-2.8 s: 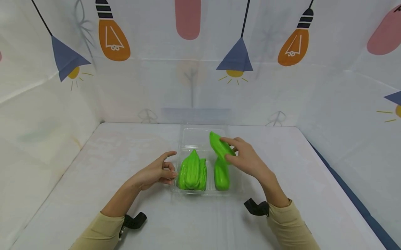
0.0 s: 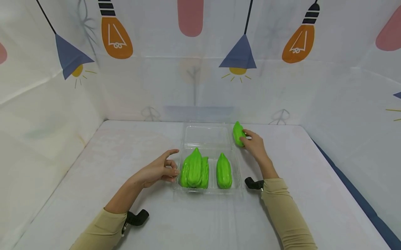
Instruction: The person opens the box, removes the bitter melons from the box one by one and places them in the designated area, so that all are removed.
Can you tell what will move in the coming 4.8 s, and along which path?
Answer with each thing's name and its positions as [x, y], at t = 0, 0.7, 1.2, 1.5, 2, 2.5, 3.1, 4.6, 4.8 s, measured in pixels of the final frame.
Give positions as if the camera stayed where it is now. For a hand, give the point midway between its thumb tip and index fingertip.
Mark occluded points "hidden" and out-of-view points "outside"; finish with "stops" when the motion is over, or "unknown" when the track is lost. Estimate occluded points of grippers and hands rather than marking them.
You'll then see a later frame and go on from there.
right hand: [244, 134] [243, 133] [246, 132] [247, 128] [243, 125] [228, 135] [208, 148] [188, 169] [188, 168]

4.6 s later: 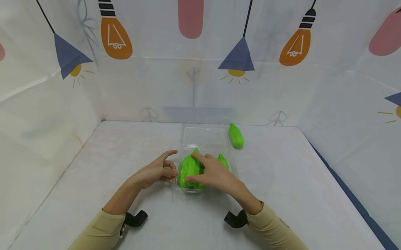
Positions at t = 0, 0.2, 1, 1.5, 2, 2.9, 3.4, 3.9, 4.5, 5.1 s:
green bitter melon: [194, 168] [193, 168] [194, 167] [196, 163] [205, 154] [217, 142] [224, 135] [231, 130] [237, 129] [244, 128]
right hand: [187, 169] [187, 169] [189, 169] [194, 165] [202, 156] [217, 144] [225, 137] [234, 133] [240, 132] [248, 130]

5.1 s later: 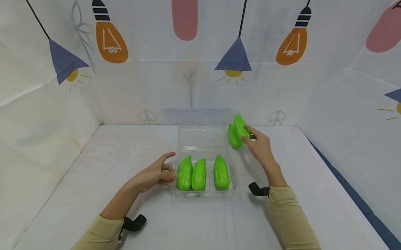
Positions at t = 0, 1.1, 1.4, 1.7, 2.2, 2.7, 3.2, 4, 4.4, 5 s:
green bitter melon: [242, 128] [247, 135] stops
right hand: [246, 131] [251, 137] [251, 138] [251, 138] [253, 136] [245, 133] [230, 141] [219, 158] [217, 167] [213, 177]

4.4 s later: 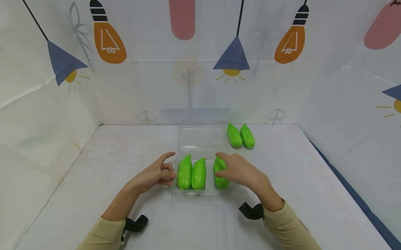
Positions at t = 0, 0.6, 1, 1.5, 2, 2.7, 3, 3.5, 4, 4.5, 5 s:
green bitter melon: [221, 172] [217, 172] [215, 171] [216, 169] [216, 167] [216, 160] [218, 158] [222, 149] [225, 143] [228, 140] [232, 136]
right hand: [216, 166] [213, 176] [215, 176] [216, 174] [219, 171] [219, 165] [220, 162] [225, 152] [228, 147] [232, 143] [236, 140]

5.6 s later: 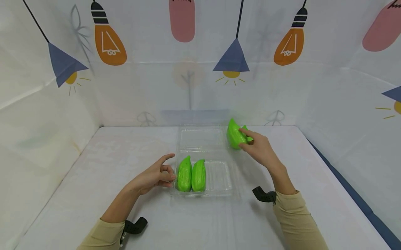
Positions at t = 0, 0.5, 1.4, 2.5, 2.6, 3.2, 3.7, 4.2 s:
green bitter melon: [237, 133] [243, 130] [253, 130] [260, 134] [259, 134] [259, 136] stops
right hand: [241, 137] [247, 133] [258, 132] [264, 137] [263, 137] [265, 138] stops

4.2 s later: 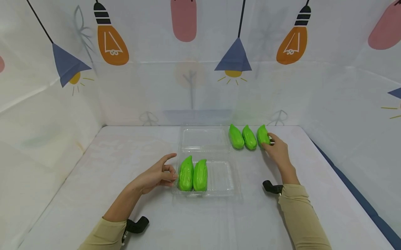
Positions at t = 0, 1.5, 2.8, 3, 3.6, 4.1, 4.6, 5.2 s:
right hand: [269, 139] [269, 129] [235, 136] [230, 139] [215, 155] [207, 166] [199, 176] [198, 182]

